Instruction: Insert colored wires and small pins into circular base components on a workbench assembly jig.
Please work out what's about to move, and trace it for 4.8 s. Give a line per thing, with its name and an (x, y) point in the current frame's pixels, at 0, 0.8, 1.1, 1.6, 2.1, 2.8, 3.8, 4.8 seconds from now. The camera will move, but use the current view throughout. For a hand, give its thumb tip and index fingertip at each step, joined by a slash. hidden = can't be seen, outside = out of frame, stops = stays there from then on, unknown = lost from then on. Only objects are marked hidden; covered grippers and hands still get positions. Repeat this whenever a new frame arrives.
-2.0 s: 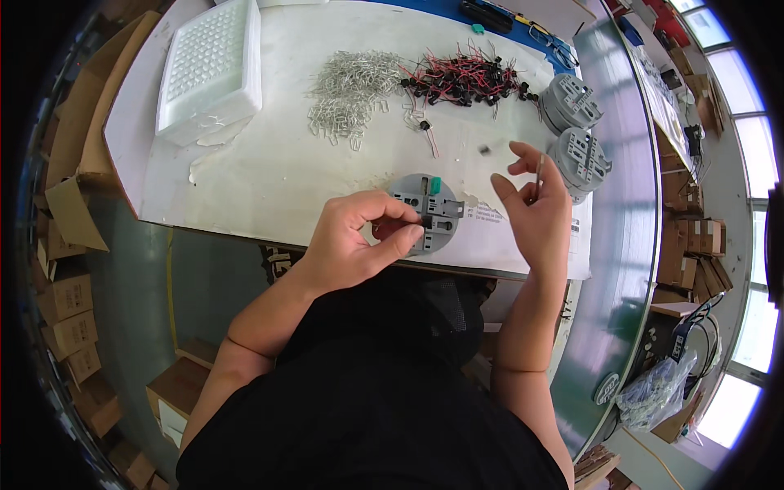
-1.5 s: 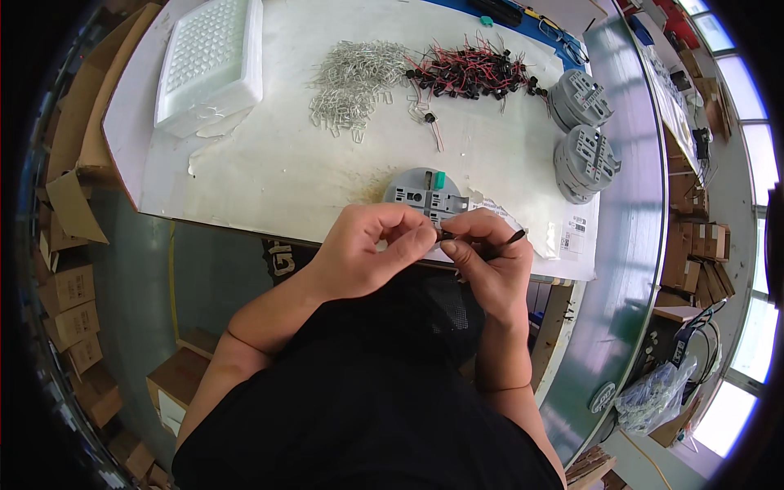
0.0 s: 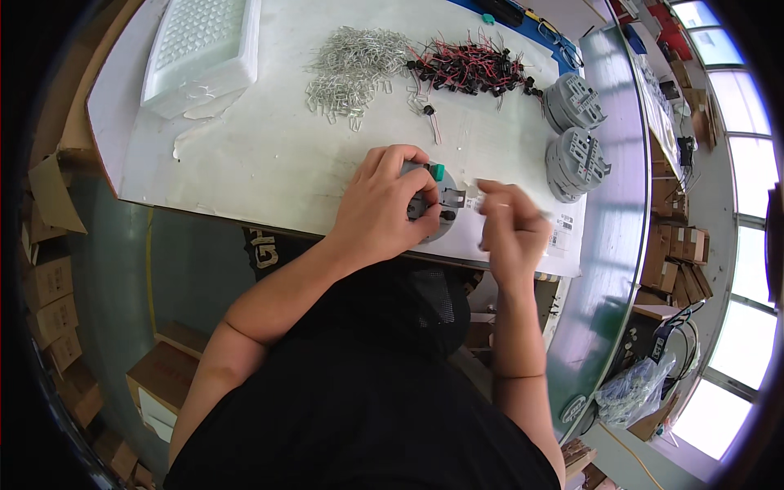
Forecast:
gray circular base: (420, 205) (423, 199) (423, 201) (423, 203) (425, 179) (438, 176) (436, 194) (436, 193)
small screwdriver: (521, 220) (496, 220) (459, 95) (452, 101) (523, 156) (473, 205) (452, 208) (454, 210)
green plastic cap: (437, 173) (439, 168) (439, 172) (437, 172) (390, 161) (464, 180) hidden hidden
left hand: (430, 210)/(426, 198) (429, 222)/(430, 192) (425, 233)/(427, 177) (414, 236)/(427, 165) (416, 226)/(407, 140) (401, 218)/(439, 144) (420, 236)/(437, 143) (418, 233)/(440, 143)
right hand: (501, 196)/(482, 210) (505, 182)/(474, 208) (437, 103)/(441, 102) (435, 105)/(444, 100) (486, 146)/(488, 142) (462, 200)/(464, 197) (447, 205)/(456, 215) (443, 206)/(452, 218)

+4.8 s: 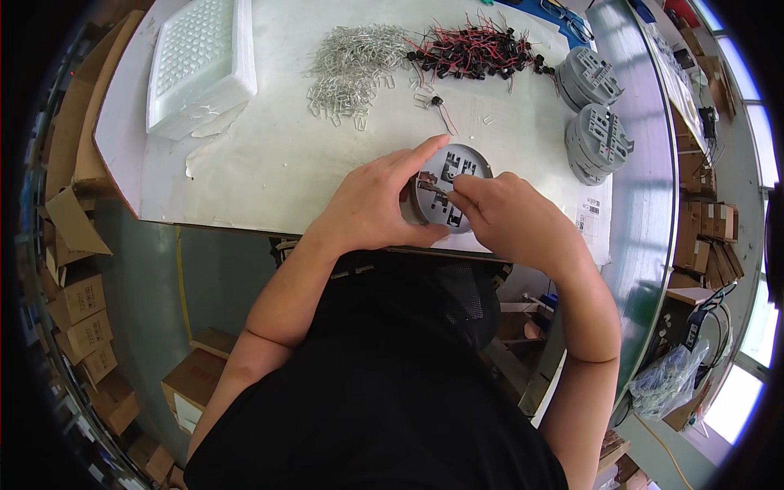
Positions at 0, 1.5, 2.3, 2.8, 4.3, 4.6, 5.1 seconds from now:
gray circular base: (451, 187) (632, 367) stops
gray circular base: (603, 136) (601, 133) (439, 192) stops
small screwdriver: (469, 203) (634, 134) (495, 108) (508, 154) (476, 137) (474, 138) (499, 149)
green plastic cap: hidden (398, 152) hidden hidden (425, 171) (423, 166) (459, 161)
left hand: (435, 230)/(447, 135) (417, 204)/(408, 139) (430, 233)/(440, 143) (467, 165)/(462, 151) (430, 183)/(434, 155) (427, 177)/(432, 151) (453, 175)/(452, 156)
right hand: (457, 201)/(469, 212) (625, 127)/(631, 146) (492, 126)/(489, 114) (472, 136)/(470, 137) (458, 159)/(466, 162) (456, 158)/(464, 164) (475, 149)/(472, 161)

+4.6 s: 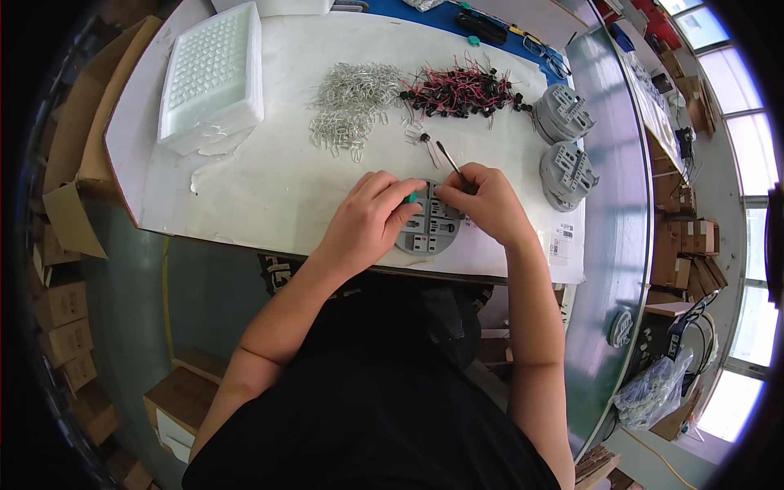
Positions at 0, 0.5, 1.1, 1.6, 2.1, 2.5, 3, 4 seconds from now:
small screwdriver: (458, 173) (480, 183) (425, 110) (513, 141) (513, 173) (508, 198) (465, 232) (496, 230)
black buzzer with wires: (424, 137) (424, 137) (463, 144) (492, 151) (482, 159) (473, 191) (450, 231) (450, 229)
green plastic cap: (412, 197) (444, 193) hidden hidden hidden hidden (439, 191) (446, 191)
left hand: (415, 208)/(421, 184) (438, 206)/(437, 188) (435, 198)/(436, 183) (450, 213)/(449, 188) (467, 175)/(463, 148) (462, 202)/(457, 197) (428, 228)/(424, 222) (443, 238)/(440, 196)
right hand: (441, 191)/(448, 196) (459, 182)/(455, 193) (421, 132)/(426, 127) (490, 146)/(493, 140) (483, 166)/(479, 153) (467, 199)/(472, 182) (460, 236)/(459, 222) (489, 215)/(461, 238)

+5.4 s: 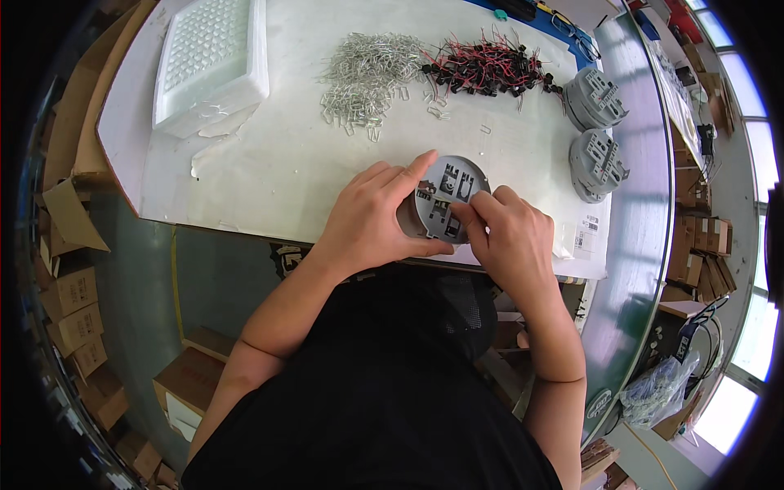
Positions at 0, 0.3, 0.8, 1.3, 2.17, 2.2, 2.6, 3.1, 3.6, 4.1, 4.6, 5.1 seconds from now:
gray circular base: (450, 200) (449, 200) (452, 200) (452, 200) (453, 203) (452, 205) (453, 202) (451, 201) (457, 193) (682, 253) (665, 307) (665, 307)
gray circular base: (600, 160) (600, 160) (600, 160) (600, 160) (600, 160) (600, 160) (600, 160) (600, 160) (600, 160) (600, 160) (600, 160) (497, 177)
small screwdriver: (469, 213) (468, 213) (454, 211) (468, 216) (463, 207) (462, 212) (462, 202) (460, 204) (434, 273) (678, 251) (629, 169) (547, 170)
left hand: (443, 248)/(437, 149) (444, 248)/(437, 149) (446, 248)/(439, 152) (448, 251)/(436, 154) (445, 252)/(440, 155) (444, 254)/(438, 156) (447, 249)/(444, 151) (436, 247)/(433, 157) (430, 192)/(436, 173) (480, 201)/(487, 191) (435, 225)/(435, 158) (447, 236)/(445, 140)
right hand: (458, 207)/(480, 220) (457, 207)/(479, 219) (442, 208)/(466, 219) (458, 210)/(481, 223) (451, 210)/(470, 218) (450, 212)/(469, 219) (458, 199)/(477, 206) (462, 213)/(481, 213) (444, 234)/(470, 212) (675, 245)/(675, 245) (624, 169)/(624, 182) (545, 169)/(551, 182)

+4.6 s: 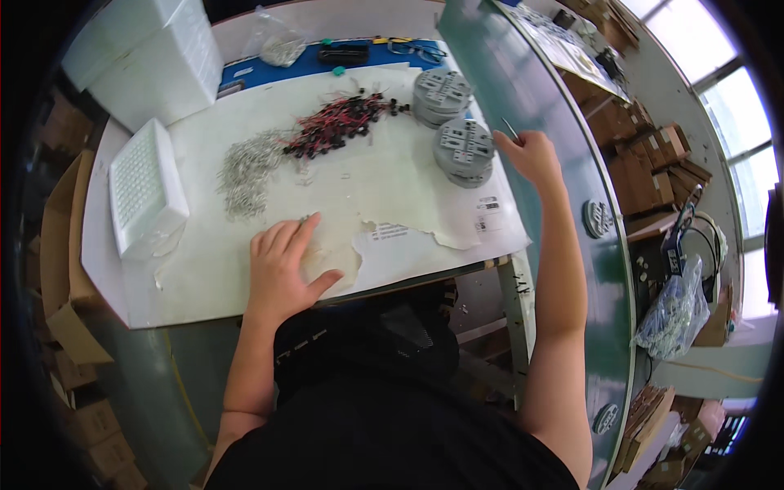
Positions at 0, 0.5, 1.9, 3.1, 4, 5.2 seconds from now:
gray circular base: (466, 146) (378, 209) (318, 250) (325, 247) (332, 250) (324, 256)
small screwdriver: (516, 136) (419, 181) (361, 162) (351, 186) (356, 197) (322, 132)
green plastic cap: hidden hidden (308, 228) (312, 244) (330, 219) hidden
left hand: (338, 269)/(313, 217) (348, 274)/(309, 201) (331, 271)/(310, 209) (319, 251)/(317, 239) (330, 229)/(329, 211) (347, 239)/(341, 208)
right hand: (509, 139)/(519, 150) (415, 182)/(430, 189) (356, 178)/(364, 170) (334, 212)/(349, 201) (344, 208)/(355, 220) (319, 158)/(322, 146)

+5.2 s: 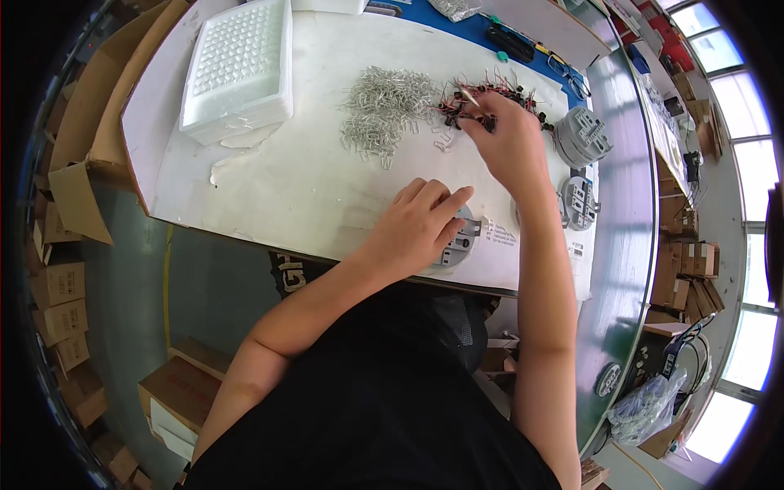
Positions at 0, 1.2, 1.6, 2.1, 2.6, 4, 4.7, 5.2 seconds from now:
small screwdriver: (478, 107) (536, 205) (505, 244) (461, 241) (515, 248) (454, 249) (447, 241) (450, 237)
black buzzer with wires: (462, 121) (493, 197) (469, 237) (458, 242) (460, 244) hidden hidden hidden
left hand: (459, 223)/(472, 191) (483, 199)/(484, 186) (455, 236)/(448, 233) (440, 236)/(437, 227) (443, 239)/(439, 228) (441, 283)/(435, 192) stops
right hand: (463, 129)/(470, 119) (489, 202)/(497, 187) (471, 241)/(476, 225) (468, 246)/(467, 235) (517, 222)/(479, 232) (445, 245)/(465, 260) (435, 241)/(456, 257) (437, 244)/(459, 255)

